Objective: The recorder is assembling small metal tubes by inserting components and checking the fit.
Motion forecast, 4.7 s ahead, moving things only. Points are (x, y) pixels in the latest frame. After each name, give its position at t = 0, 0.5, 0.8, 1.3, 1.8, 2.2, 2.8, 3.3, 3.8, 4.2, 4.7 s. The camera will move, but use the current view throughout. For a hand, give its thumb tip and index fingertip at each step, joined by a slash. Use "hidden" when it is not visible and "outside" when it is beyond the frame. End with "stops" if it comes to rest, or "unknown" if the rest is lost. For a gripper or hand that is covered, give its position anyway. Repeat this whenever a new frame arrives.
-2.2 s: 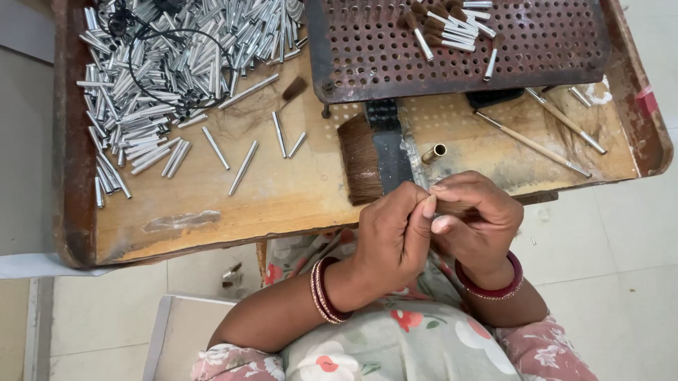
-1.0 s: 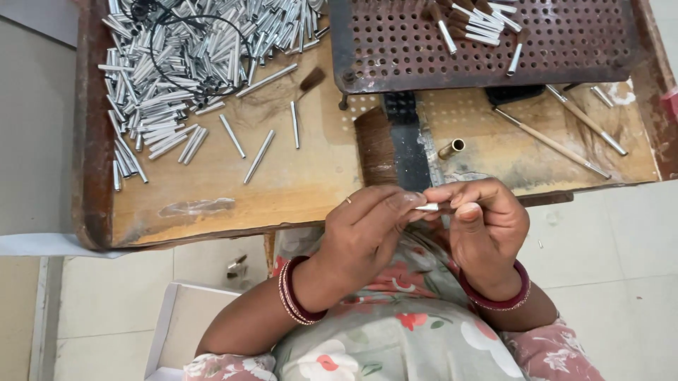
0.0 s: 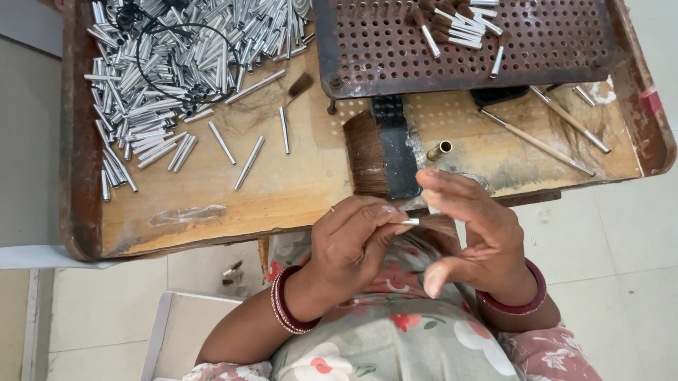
short silver metal tube: (406, 222) (410, 227) (417, 235) (375, 195) (354, 188) (360, 196) (411, 233) (408, 239) (418, 240) (462, 228) (450, 234)
tuft of brown bristles: (435, 223) (427, 226) (415, 219) (395, 207) (377, 196) (346, 190) (396, 227) (393, 230) (406, 226) (459, 212) (443, 224)
wooden rod with metal tips: (536, 143) (536, 143) (536, 143) (544, 146) (428, 216) (453, 205) (510, 126) stops
left hand: (398, 223)/(398, 212) (405, 229)/(401, 218) (409, 239)/(405, 227) (375, 202)/(374, 194) (356, 194)/(357, 180) (368, 200)/(367, 197) (399, 237)/(400, 222) (382, 227)/(387, 225) (414, 245)/(416, 236) (428, 271)/(412, 256) (418, 264)/(402, 248)
right hand: (417, 285)/(429, 196) (436, 292)/(431, 198) (429, 241)/(428, 216) (542, 144)/(555, 141) (439, 215)/(447, 210) (459, 192)/(462, 187) (414, 240)/(421, 221) (413, 246)/(423, 233) (419, 272)/(433, 260) (471, 236)/(473, 230) (458, 248)/(456, 242)

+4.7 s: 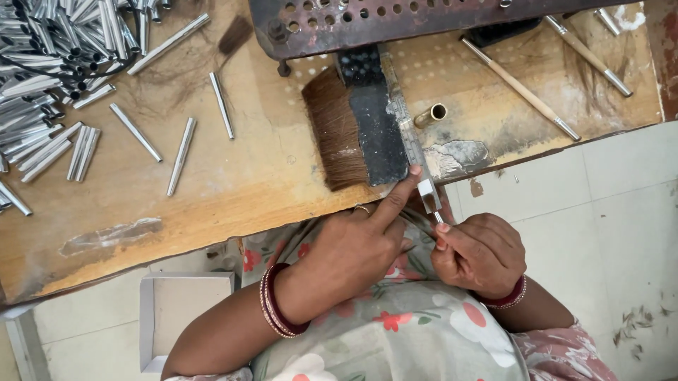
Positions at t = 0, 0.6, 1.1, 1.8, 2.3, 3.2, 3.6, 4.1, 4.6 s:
short silver metal tube: (438, 218) outside outside stops
tuft of brown bristles: (429, 202) outside hidden hidden hidden hidden hidden hidden hidden
tuft of brown bristles: hidden hidden hidden hidden hidden (344, 180) (356, 193) (378, 217) (414, 236)
left hand: (401, 247)/(382, 230) (349, 190)/(334, 160) (351, 176)/(337, 65) (292, 237)/(297, 127) (282, 247)/(264, 147) (337, 193)/(329, 181) (329, 218)/(304, 181) (376, 235)/(374, 235) (387, 238)/(385, 241)
right hand: (447, 228)/(444, 225) (546, 38)/(537, 14) (379, 131)/(379, 104) (356, 211)/(362, 178) (354, 204)/(358, 199) (347, 173)/(363, 174) (383, 199)/(397, 180) (382, 235)/(385, 204) (382, 269)/(397, 196)

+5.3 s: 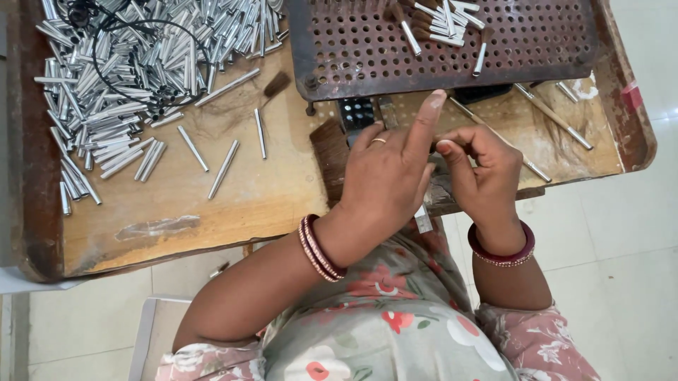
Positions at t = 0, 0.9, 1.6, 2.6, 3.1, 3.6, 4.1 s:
tuft of brown bristles: (434, 144) (426, 142) (435, 145) (427, 140) (430, 144) (426, 203) (409, 215)
left hand: (436, 169)/(434, 92) (336, 169)/(307, 129) (341, 184)/(307, 135) (300, 174)/(283, 163) (333, 182)/(319, 170) (418, 209)/(415, 204) (398, 217)/(402, 227)
right hand: (445, 138)/(447, 138) (409, 176)/(437, 115) (417, 147)/(434, 134) (413, 158)/(432, 135) (426, 139)/(431, 140) (454, 203)/(445, 198) (409, 219)/(415, 207)

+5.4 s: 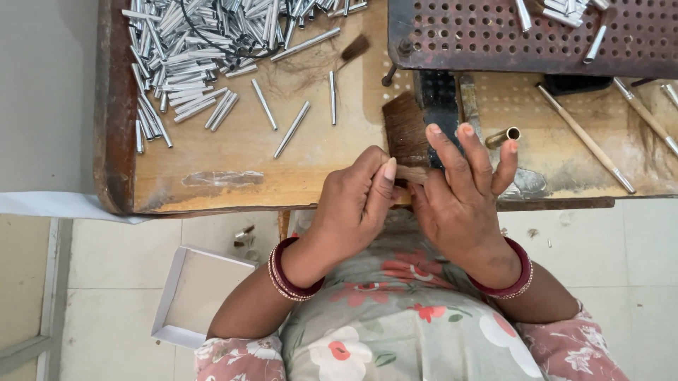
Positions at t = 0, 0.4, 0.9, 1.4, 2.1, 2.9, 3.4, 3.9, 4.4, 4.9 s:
tuft of brown bristles: (409, 174) (416, 175) (426, 188) (427, 197) (445, 202) (519, 139) (513, 142) (508, 131) (521, 146) (515, 137)
small brass cylinder cup: (503, 138) (503, 138) (503, 138) (503, 138) (503, 138) (503, 138) (503, 138) (503, 138) (518, 145) (511, 137)
left hand: (392, 163)/(385, 179) (398, 163)/(390, 175) (416, 188)/(412, 177) (416, 188)/(417, 192) (419, 187)/(417, 198) (499, 153)/(511, 72) (482, 151)/(529, 85) (484, 149)/(490, 87) (383, 142)/(378, 153) (380, 128)/(370, 118)
right hand: (416, 180)/(432, 185) (440, 171)/(446, 174) (448, 182)/(444, 183) (433, 200)/(441, 190) (452, 236)/(469, 185) (537, 133)/(535, 136) (513, 149)/(523, 131) (482, 166)/(529, 114) (491, 146)/(513, 135) (487, 145)/(507, 139)

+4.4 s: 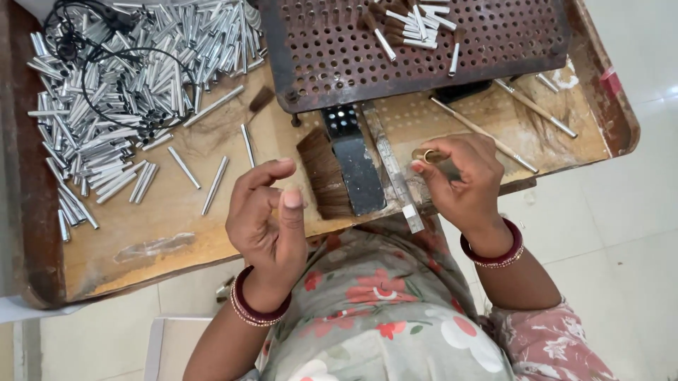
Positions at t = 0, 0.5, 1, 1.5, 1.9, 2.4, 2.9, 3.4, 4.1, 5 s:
tuft of brown bristles: (432, 157) (426, 148) (420, 146) (423, 144) (425, 195) (424, 218) (430, 204) (430, 196) (410, 224) (407, 235)
small brass cylinder cup: (426, 158) (420, 151) (417, 149) (413, 152) stops
short silver metal tube: (184, 167) (184, 167) (184, 167) (184, 167) (184, 167) (184, 167) (184, 167) (258, 189) (384, 228) (376, 236)
left hand: (295, 191)/(295, 201) (295, 176)/(284, 169) (301, 180)/(289, 175) (303, 182)/(290, 176) (390, 203)/(390, 184) (402, 215)/(402, 220) (324, 181)/(327, 173) (190, 179)/(171, 173) (369, 233)/(369, 218) (364, 240)/(362, 229)
right hand: (408, 162)/(423, 148) (405, 161)/(422, 151) (403, 160)/(420, 153) (417, 139)/(426, 138) (454, 190)/(445, 186) (421, 233)/(422, 196) (439, 205)/(446, 195) (439, 197)/(444, 186) (428, 221)/(418, 215) (393, 286)/(395, 215)

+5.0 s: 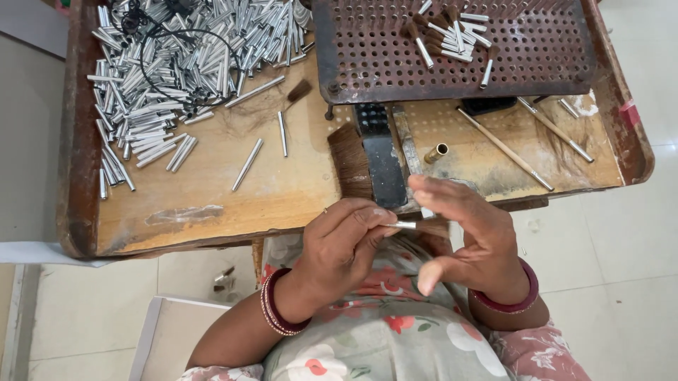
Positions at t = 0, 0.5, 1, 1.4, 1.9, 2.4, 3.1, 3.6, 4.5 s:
wooden rod with metal tips: (505, 148) (505, 148) (505, 148) (505, 148) (517, 157) (424, 214) (484, 141) stops
tuft of brown bristles: (431, 226) (422, 226) hidden hidden hidden (367, 192) (381, 213) (392, 229) (404, 226)
short silver metal tube: (400, 224) (402, 226) (411, 229) (427, 190) (351, 182) (347, 184) (391, 210) (410, 237) (417, 241)
short silver metal tube: hidden hidden hidden (293, 152) (262, 138) stops
left hand: (387, 229)/(389, 216) (392, 231)/(387, 218) (404, 237)/(405, 221) (353, 182)/(357, 158) (356, 189)/(354, 185) (350, 190)/(349, 181) (397, 217)/(389, 209) (391, 229)/(393, 222) (414, 248)/(413, 243)
right hand: (417, 269)/(424, 204) (434, 290)/(441, 199) (416, 228)/(425, 218) (442, 202)/(448, 193) (513, 156)/(528, 153) (437, 219)/(448, 212) (450, 188)/(461, 170) (414, 245)/(421, 226) (414, 259)/(426, 253)

